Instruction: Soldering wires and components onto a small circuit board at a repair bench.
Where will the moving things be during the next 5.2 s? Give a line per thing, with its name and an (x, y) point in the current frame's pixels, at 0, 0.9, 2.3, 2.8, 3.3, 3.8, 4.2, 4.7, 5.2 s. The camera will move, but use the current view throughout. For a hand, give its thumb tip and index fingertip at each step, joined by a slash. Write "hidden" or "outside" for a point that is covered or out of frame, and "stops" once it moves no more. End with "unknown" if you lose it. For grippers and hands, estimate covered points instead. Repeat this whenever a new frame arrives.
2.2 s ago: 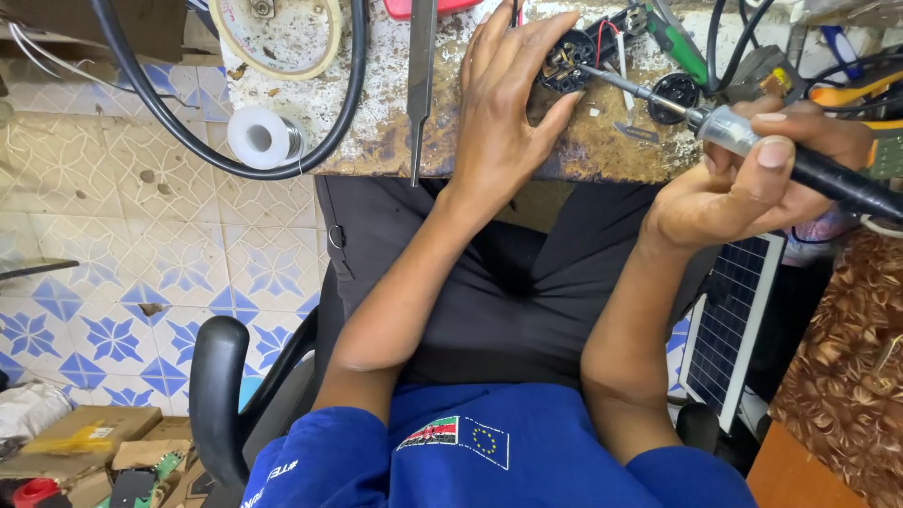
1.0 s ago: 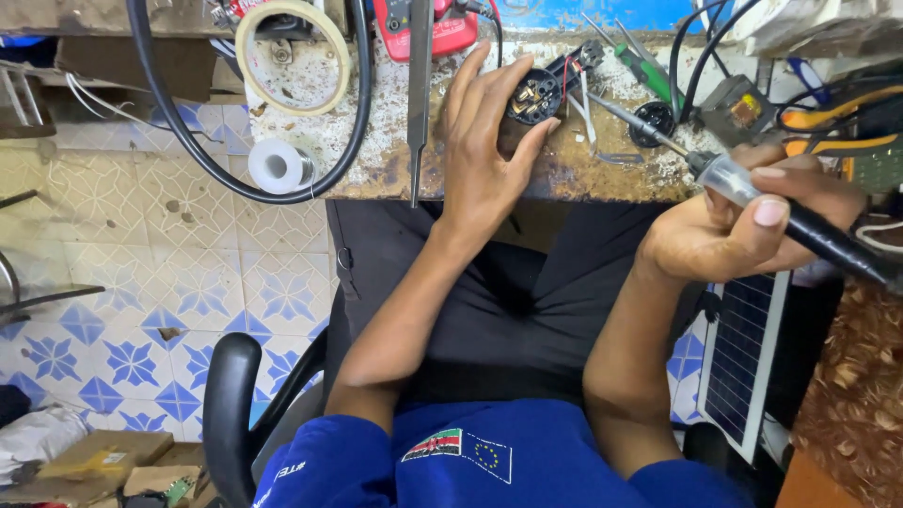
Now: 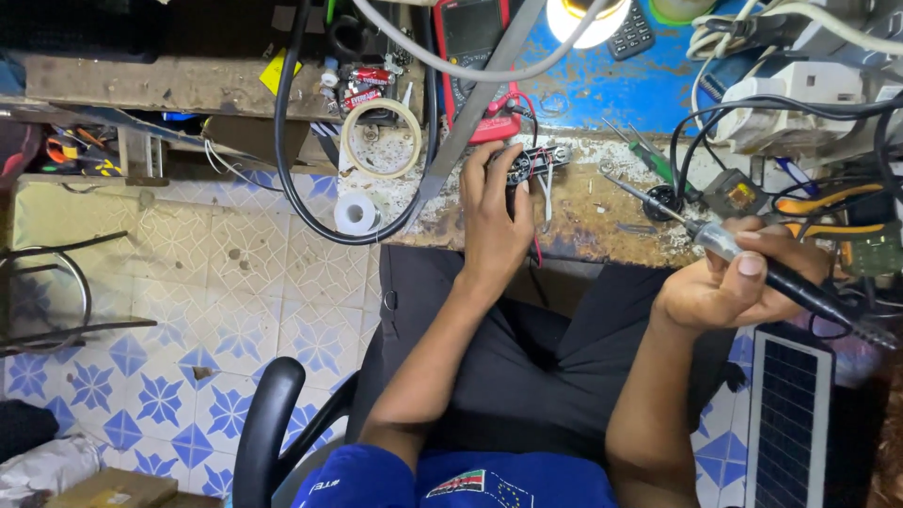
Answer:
soldering iron with black handle: (725, 244) (714, 244) (713, 249) (659, 233) (605, 208) (583, 205) (578, 207) (609, 200) (584, 197)
white spool of solder wire: (356, 214) (356, 214) (351, 214) (309, 250) (526, 261) (506, 248) (498, 249) (502, 244) (478, 256)
long flat metal file: (477, 102) (462, 115) stops
left hand: (520, 183)/(520, 148) (502, 183)/(508, 142) (356, 250)/(333, 191) (334, 248)/(270, 247) (536, 255)/(534, 232) (542, 239)/(501, 211) (531, 241)/(493, 211) (531, 234)/(520, 220) (519, 234)/(505, 239)
right hand: (749, 257)/(755, 245) (741, 255)/(743, 246) (740, 270)/(726, 279) (650, 256)/(670, 241) (590, 249)/(597, 221) (548, 259)/(563, 221) (540, 247)/(553, 223) (564, 232)/(586, 217) (551, 238)/(566, 214)

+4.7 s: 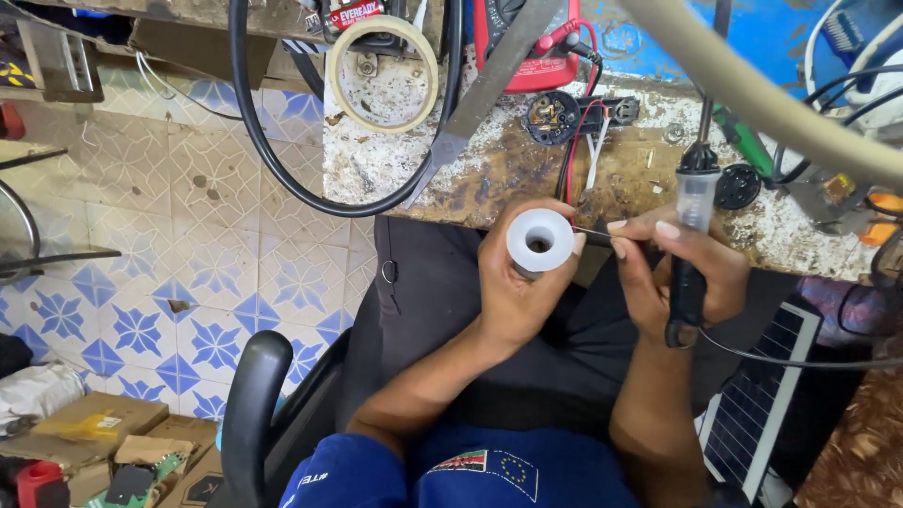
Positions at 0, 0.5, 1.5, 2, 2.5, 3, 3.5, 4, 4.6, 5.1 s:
soldering iron with black handle: (694, 205) (657, 194) (780, 291) (810, 322) (829, 323) (880, 277) (806, 240) (798, 250) (801, 256) (766, 239)
white spool of solder wire: (539, 241) (509, 259) (447, 227) (473, 218) (465, 207) (454, 199) (464, 184) (472, 188) (483, 188) (487, 176)
left hand: (580, 236)/(567, 216) (569, 241)/(548, 242) (476, 199)/(470, 209) (510, 194)/(495, 201) (503, 182)/(488, 192) (487, 160)/(485, 166) (503, 154)/(492, 159) (515, 158)/(502, 157) (528, 163)/(515, 162) (527, 149)/(510, 149)
right hand: (621, 234)/(661, 226) (604, 242)/(630, 214) (786, 317)/(770, 261) (794, 334)/(791, 295) (809, 338)/(805, 294) (891, 278)/(884, 248) (853, 277)/(844, 226) (861, 295)/(852, 248) (873, 309)/(852, 257) (825, 286)/(817, 252)

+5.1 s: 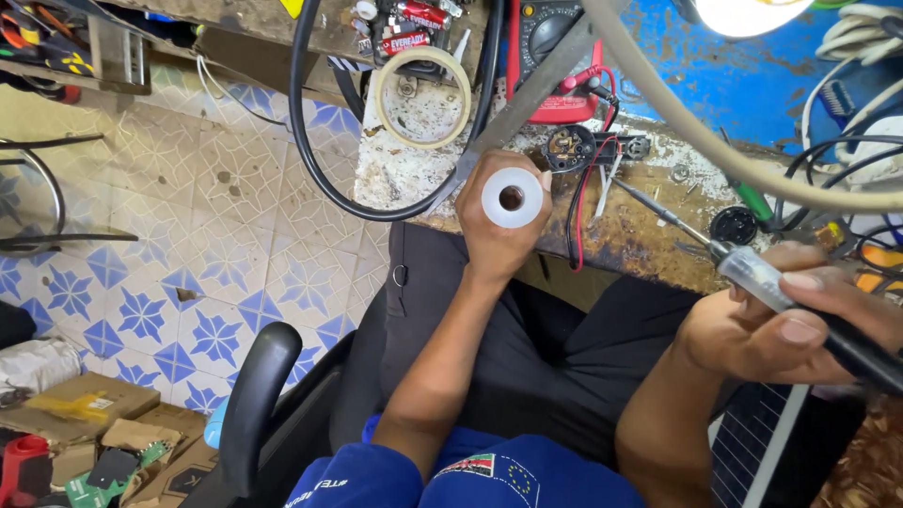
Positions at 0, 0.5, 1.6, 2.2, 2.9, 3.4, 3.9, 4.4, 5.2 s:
soldering iron with black handle: (759, 278) (712, 255) (688, 271) (680, 258) (668, 250) (660, 245) (657, 243) stops
white spool of solder wire: (511, 198) (527, 200) (531, 185) (535, 191) (539, 193) stops
left hand: (550, 178)/(535, 176) (564, 180)/(544, 174) (569, 168)/(553, 166) (572, 172)/(560, 172) (573, 172)/(561, 172) stops
right hand: (808, 323)/(805, 294) (745, 286)/(754, 264) (711, 304)/(736, 291) (701, 293)/(724, 280) (683, 284)/(716, 268) (674, 278)/(701, 262) (669, 273)/(689, 259) (663, 274)/(686, 260) (657, 272)/(677, 257)

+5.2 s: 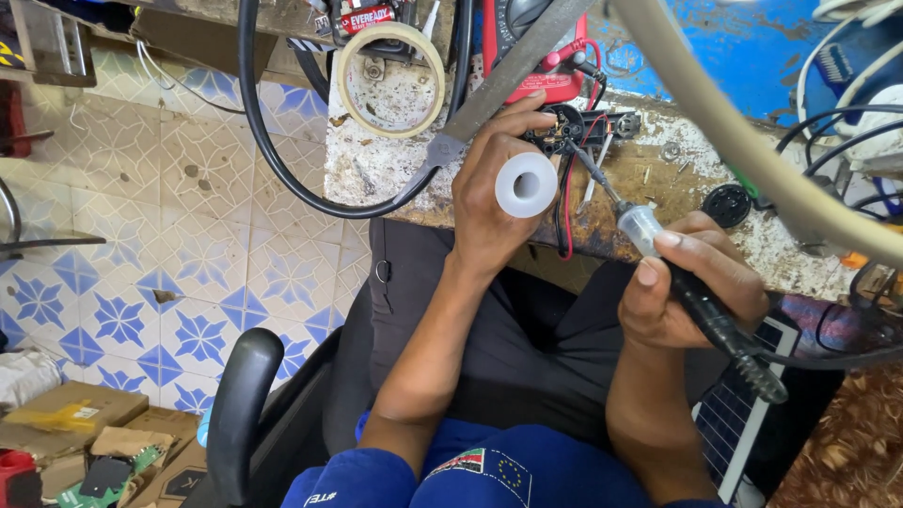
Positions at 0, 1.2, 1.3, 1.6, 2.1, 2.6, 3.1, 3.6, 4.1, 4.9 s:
soldering iron with black handle: (645, 234) (640, 237) (640, 238) (643, 239) (642, 238) (639, 239) (639, 238) (652, 256) (673, 263) (685, 266)
white spool of solder wire: (525, 185) (525, 187) (523, 187) (516, 187) (517, 187) (516, 187) (518, 187) (518, 186) (518, 187) (501, 200)
left hand: (559, 163)/(549, 164) (558, 166)/(550, 165) (557, 165)/(550, 162) (553, 159)/(540, 164) (553, 160)/(542, 167) (554, 160)/(542, 164) (556, 163)/(544, 167) (558, 166)/(543, 162) (557, 173)/(541, 166) (550, 179)/(543, 172)
right hand: (654, 265)/(674, 246) (645, 270)/(666, 247) (645, 272)/(666, 252) (649, 271)/(669, 252) (646, 270)/(667, 251) (645, 273)/(666, 250) (644, 272)/(657, 250) (665, 292)/(674, 263) (690, 307)/(699, 272) (703, 310)/(708, 276)

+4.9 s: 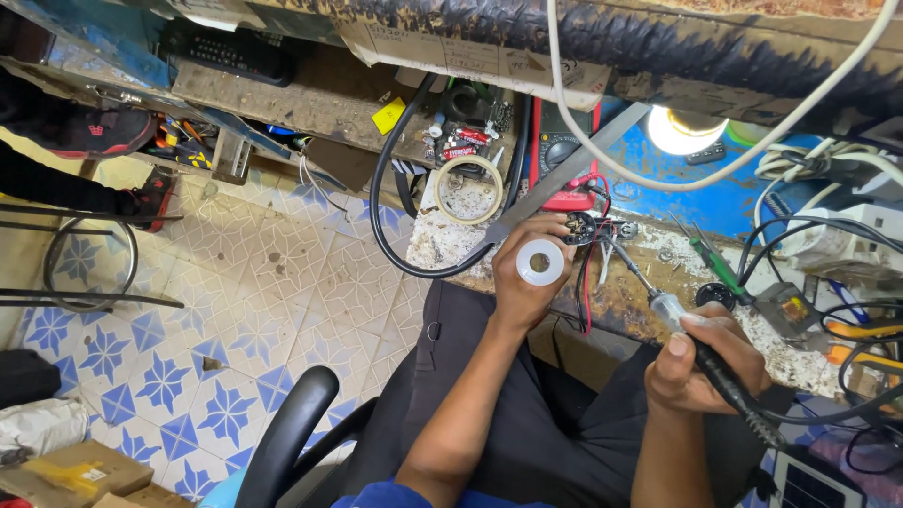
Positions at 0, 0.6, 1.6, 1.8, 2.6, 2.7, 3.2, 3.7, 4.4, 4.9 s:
soldering iron with black handle: (673, 316) (674, 316) (680, 315) (680, 315) (686, 317) (686, 316) (686, 320) stops
right hand: (687, 346)/(693, 328) (689, 345)/(696, 327) (697, 345)/(704, 327) (696, 345)/(702, 328) (703, 346)/(715, 332) (702, 348)/(714, 332) (701, 353)/(714, 333) (703, 354)/(715, 334) (707, 352)/(719, 337) (711, 353)/(724, 339)

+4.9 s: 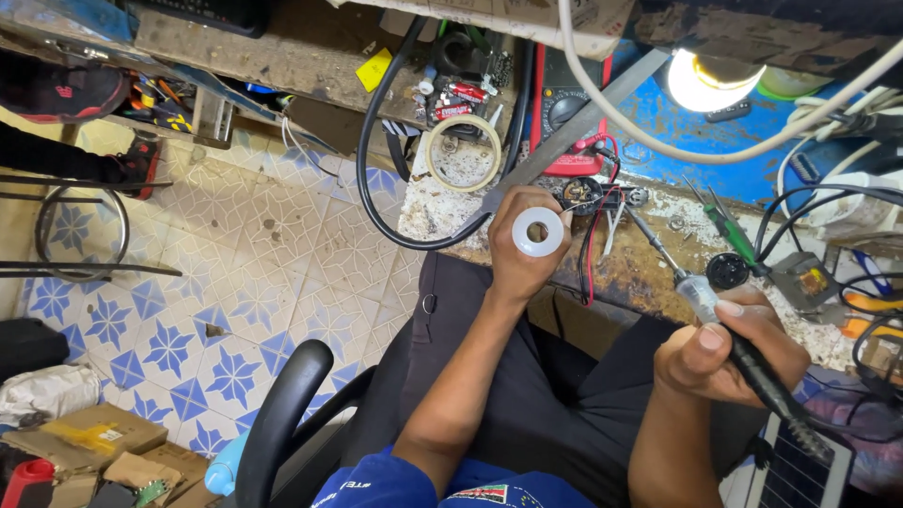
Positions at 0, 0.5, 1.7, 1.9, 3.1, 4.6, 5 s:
soldering iron with black handle: (701, 301) (698, 298) (664, 263) (662, 263) (671, 268) (708, 287) (724, 290)
white spool of solder wire: (536, 231) (543, 232) (549, 238) (551, 238) (539, 237) hidden (505, 218)
left hand: (570, 218)/(558, 210) (575, 223)/(562, 211) (574, 228)/(559, 221) (576, 229)/(560, 222) (568, 224)/(553, 219) (522, 227)/(549, 213) (555, 235)/(563, 218)
right hand: (722, 336)/(736, 318) (718, 334)/(734, 320) (678, 281)/(699, 272) (677, 280)/(695, 272) (692, 287)/(707, 276) (730, 312)/(741, 294) (746, 322)/(757, 300)

